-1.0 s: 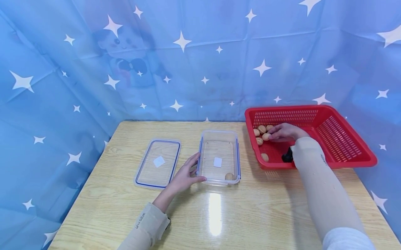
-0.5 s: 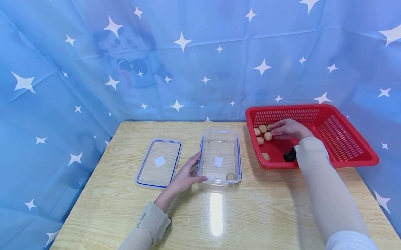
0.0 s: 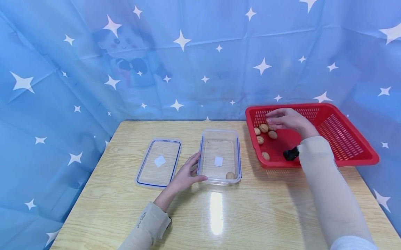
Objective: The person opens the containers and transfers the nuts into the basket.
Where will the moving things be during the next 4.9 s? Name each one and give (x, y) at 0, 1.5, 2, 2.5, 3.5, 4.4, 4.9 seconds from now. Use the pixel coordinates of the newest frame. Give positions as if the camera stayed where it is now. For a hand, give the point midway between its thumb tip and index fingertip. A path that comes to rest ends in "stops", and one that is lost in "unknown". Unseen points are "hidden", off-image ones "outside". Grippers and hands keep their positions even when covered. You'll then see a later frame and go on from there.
light brown walnut: (231, 176) hidden (214, 174) (210, 173) (211, 159) (232, 120) (260, 97)
right hand: (272, 119) (217, 173) (217, 176) (214, 174) (215, 157) (237, 118) (265, 95)

